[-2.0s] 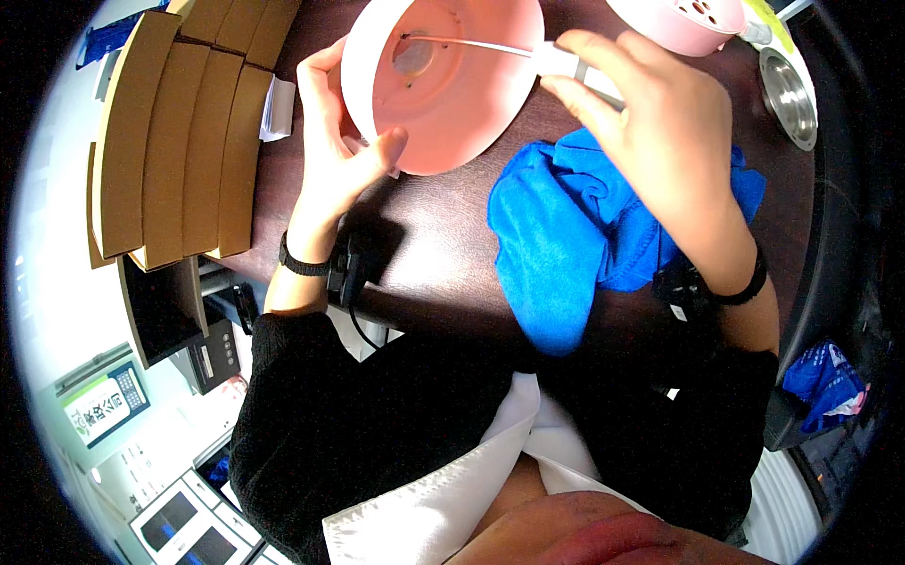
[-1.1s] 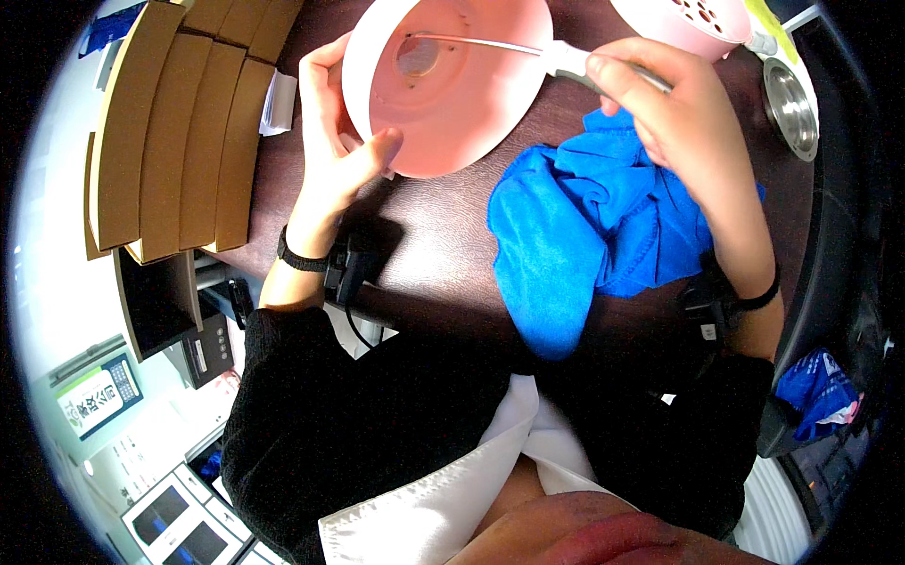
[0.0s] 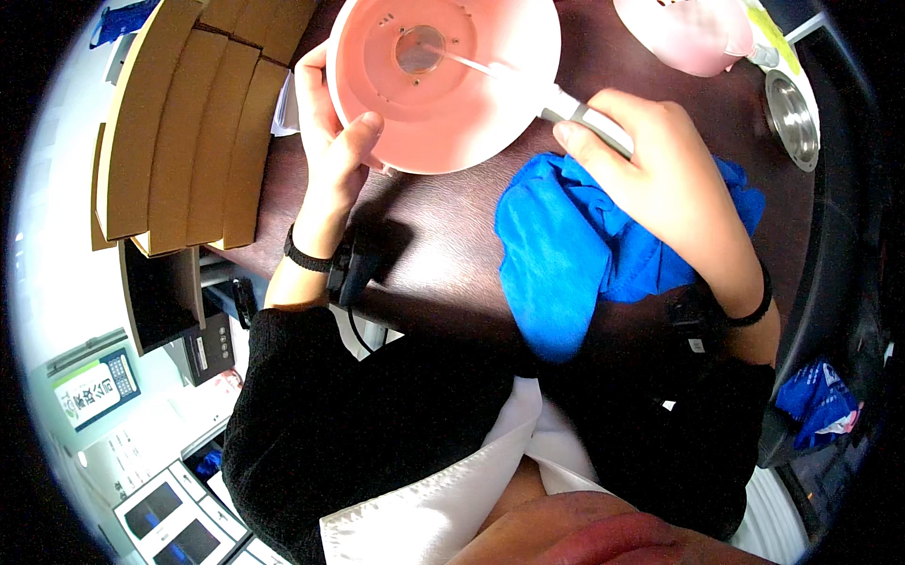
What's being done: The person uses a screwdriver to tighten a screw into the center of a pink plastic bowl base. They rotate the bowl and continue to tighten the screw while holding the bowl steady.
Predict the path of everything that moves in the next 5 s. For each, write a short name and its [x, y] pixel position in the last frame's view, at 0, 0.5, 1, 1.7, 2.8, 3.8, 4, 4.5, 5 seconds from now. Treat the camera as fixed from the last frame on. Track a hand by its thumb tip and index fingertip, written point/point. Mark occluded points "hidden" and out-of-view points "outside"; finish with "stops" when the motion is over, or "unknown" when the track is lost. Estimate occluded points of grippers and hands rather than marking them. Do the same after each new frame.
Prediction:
pink plastic bowl base: [444, 75] [446, 76] [449, 77] [454, 79] [464, 89] [453, 77] stops
gray and white screwdriver: [543, 96] [536, 105] [538, 105] [537, 109] [562, 89] [538, 102] stops
small dark screw: [420, 47] [408, 37] [408, 33] [413, 33] [427, 47] [417, 30] stops
left hand: [376, 106]/[343, 43] [372, 102]/[338, 40] [378, 109]/[349, 42] [393, 121]/[350, 40] [411, 130]/[377, 43] [381, 110]/[351, 41] [384, 110]/[350, 37] [390, 112]/[353, 38] [391, 118]/[350, 39]
right hand: [566, 134]/[595, 137] [552, 127]/[590, 161] [556, 129]/[588, 160] [552, 143]/[584, 164] [598, 131]/[622, 105] [557, 129]/[589, 172] [561, 129]/[579, 167] [555, 141]/[583, 172] [557, 140]/[585, 174]

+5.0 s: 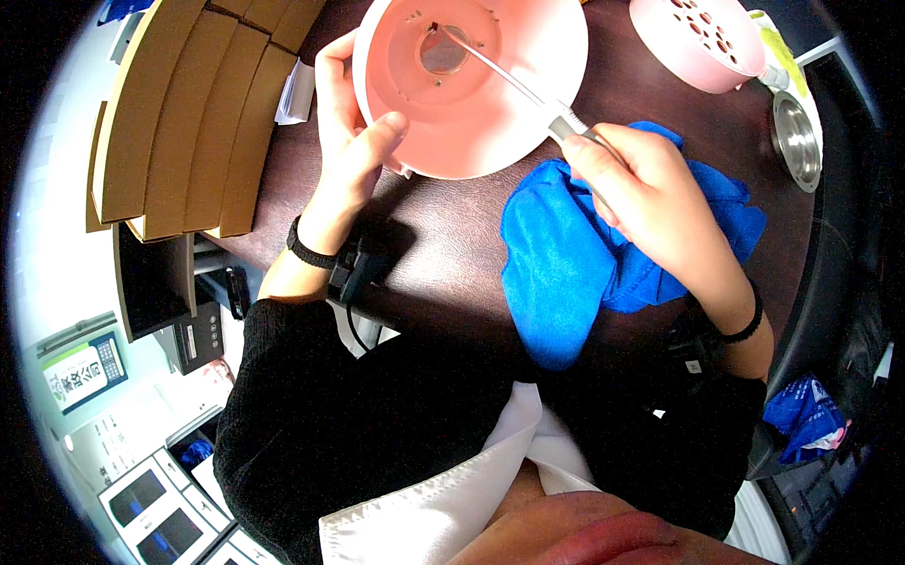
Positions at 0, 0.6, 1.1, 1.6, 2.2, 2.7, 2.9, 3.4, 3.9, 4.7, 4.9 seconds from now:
gray and white screwdriver: [550, 110] [546, 118] [577, 92] [543, 111] [543, 109] [541, 113] [542, 118] [586, 84] [547, 109] [540, 110] [539, 114]
small dark screw: [434, 27] [433, 30] [446, 43] [425, 28] [430, 24] [430, 27] [434, 31] [441, 40] [422, 22] stops
left hand: [404, 113]/[365, 30] [429, 130]/[371, 32] [425, 126]/[392, 33] [402, 112]/[362, 30] [407, 116]/[363, 31] [420, 120]/[366, 31] [437, 139]/[367, 32] [415, 123]/[378, 31] [402, 114]/[354, 29] [408, 122]/[338, 31] [412, 125]/[340, 33]
right hand: [569, 147]/[594, 182] [560, 163]/[592, 175] [617, 134]/[632, 109] [568, 137]/[573, 181] [569, 132]/[568, 178] [563, 136]/[578, 191] [559, 145]/[581, 202] [615, 122]/[646, 108] [563, 138]/[597, 193] stops

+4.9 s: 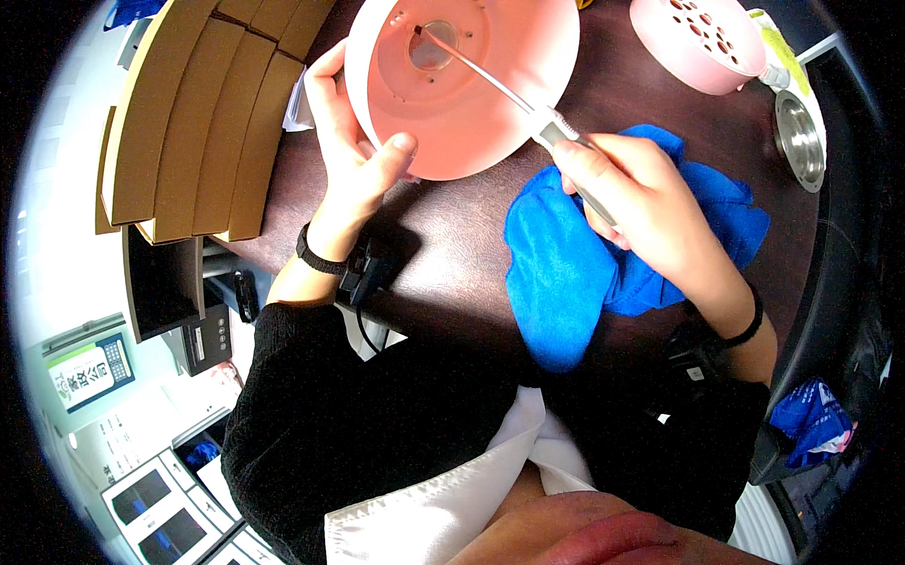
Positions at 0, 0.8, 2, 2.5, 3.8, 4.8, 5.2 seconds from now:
pink plastic bowl base: [462, 79] [465, 70] [475, 84] [480, 79] [409, 44] [422, 51] [408, 49]
gray and white screwdriver: [539, 120] [537, 129] [555, 120] [538, 130] [469, 118] [479, 119] [477, 118]
small dark screw: [419, 30] hidden [440, 38] [449, 40] [373, 58] [385, 46] [370, 47]
left hand: [415, 133]/[345, 42] [438, 150]/[357, 46] [420, 123]/[378, 36] [432, 114]/[389, 34] [354, 81]/[337, 39] [367, 96]/[343, 37] [379, 111]/[325, 40]
right hand: [559, 146]/[591, 201] [549, 158]/[576, 213] [569, 155]/[599, 178] [557, 142]/[559, 204] [477, 144]/[494, 159] [483, 147]/[500, 154] [481, 149]/[502, 150]

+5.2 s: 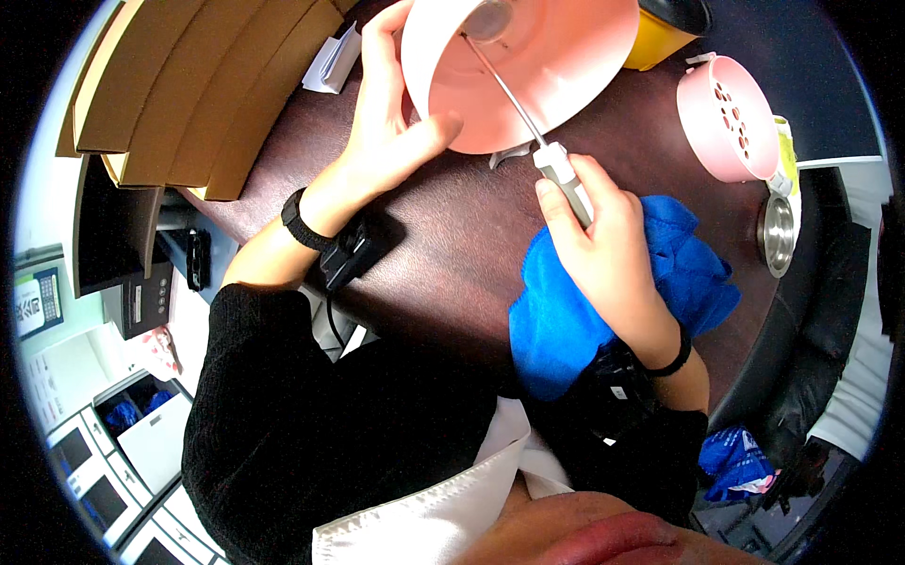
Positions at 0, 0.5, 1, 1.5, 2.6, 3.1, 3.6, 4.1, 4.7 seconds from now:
pink plastic bowl base: [515, 59] [513, 75] [517, 116] [492, 80] [506, 92] [513, 101] stops
gray and white screwdriver: [547, 153] [567, 157] [580, 160] [563, 159] [545, 168] [550, 179] [549, 175] [542, 177] [543, 180]
small dark screw: [464, 35] [472, 57] [483, 85] [481, 42] [467, 64] stops
left hand: [464, 111]/[418, 5] [464, 130]/[406, 8] [464, 127]/[454, 26] [411, 71]/[400, 19] [439, 83]/[423, 23] [447, 106]/[428, 27] [438, 78]/[432, 28] [437, 80]/[420, 21] [445, 94]/[425, 23]
right hand: [544, 185]/[560, 190] [573, 191]/[591, 168] [606, 198]/[617, 165] [573, 188]/[561, 208] [551, 197]/[561, 205] [551, 210]/[573, 216] [553, 204]/[571, 216] [544, 202]/[551, 232] [538, 206]/[549, 222]

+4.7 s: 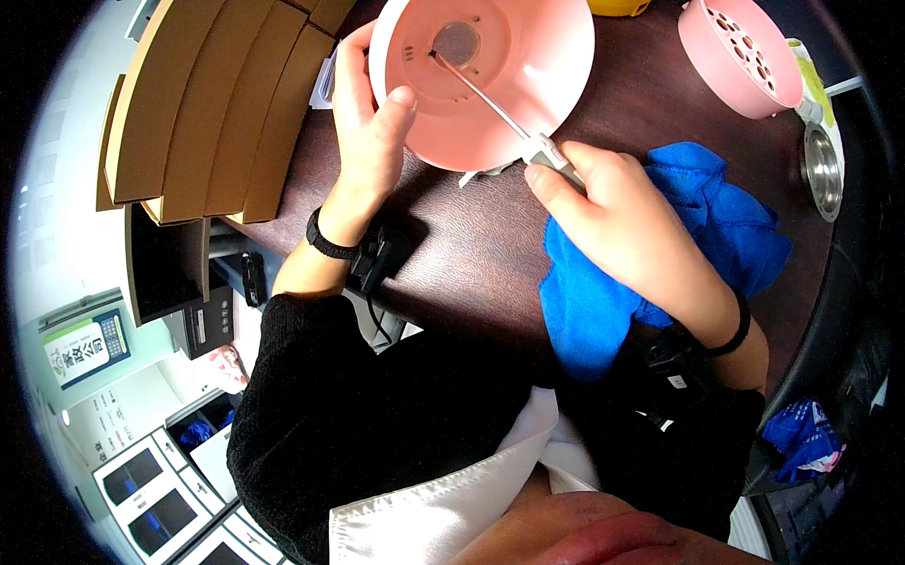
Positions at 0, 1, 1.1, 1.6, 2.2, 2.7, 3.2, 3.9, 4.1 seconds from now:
pink plastic bowl base: [481, 72] [487, 92] [488, 89] [484, 96] [488, 103] [481, 97] [476, 88] [466, 72] [468, 72]
gray and white screwdriver: [536, 145] [557, 147] [558, 145] [566, 125] [568, 131] [562, 126] [568, 119] [540, 128] [538, 131]
small dark screw: [433, 54] [438, 70] [440, 69] [434, 72] [442, 80] [436, 73] [435, 53] [418, 49] [419, 52]
left hand: [403, 87]/[385, 27] [418, 105]/[402, 29] [405, 94]/[396, 29] [418, 115]/[394, 31] [421, 105]/[411, 35] [406, 99]/[401, 32] [381, 84]/[383, 26] [364, 81]/[363, 26] [373, 85]/[366, 27]
right hand: [534, 173]/[555, 188] [565, 174]/[596, 170] [564, 168]/[592, 169] [583, 141]/[600, 136] [585, 150]/[601, 140] [571, 137]/[588, 140] [586, 118]/[599, 164] [561, 116]/[581, 199] [557, 122]/[578, 200]

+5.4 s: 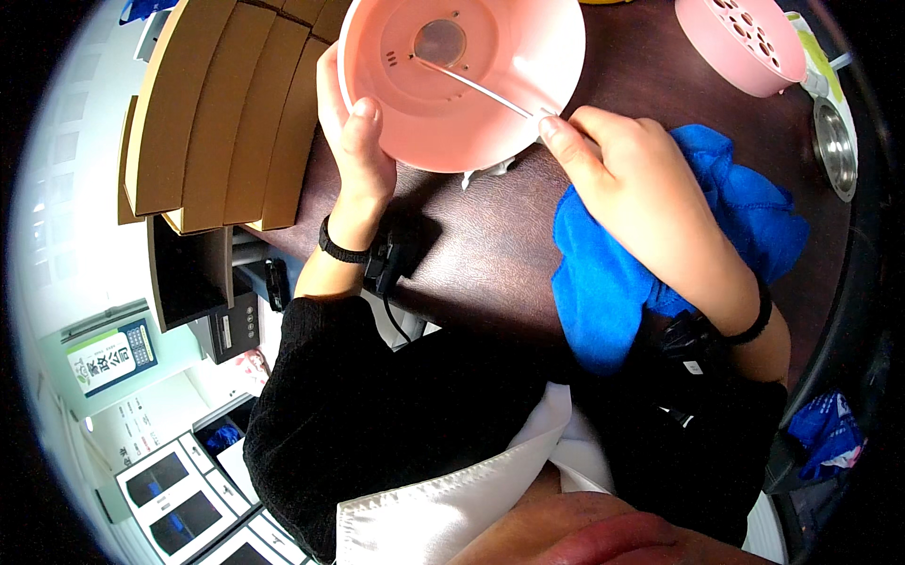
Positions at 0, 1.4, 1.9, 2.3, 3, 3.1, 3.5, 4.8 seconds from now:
pink plastic bowl base: [461, 71] [440, 66] [445, 67] [445, 72] [443, 65] [448, 69] hidden [440, 59]
gray and white screwdriver: [540, 121] [534, 127] [529, 128] [540, 129] [531, 136] [529, 138] [528, 133] [519, 145]
small dark screw: [413, 56] [392, 51] [394, 52] [395, 57] [401, 63] [402, 66] [389, 45] [387, 47]
left hand: [368, 97]/[362, 40] [329, 111]/[330, 49] [346, 115]/[333, 49] [397, 136]/[332, 43] [362, 130]/[328, 52] [371, 137]/[326, 52] unknown
right hand: [552, 126]/[583, 153] [557, 109]/[566, 179] [554, 110]/[560, 179] [547, 127]/[582, 164] [547, 121]/[568, 179] [544, 121]/[565, 182] [532, 132]/[575, 193] [534, 133]/[556, 208]

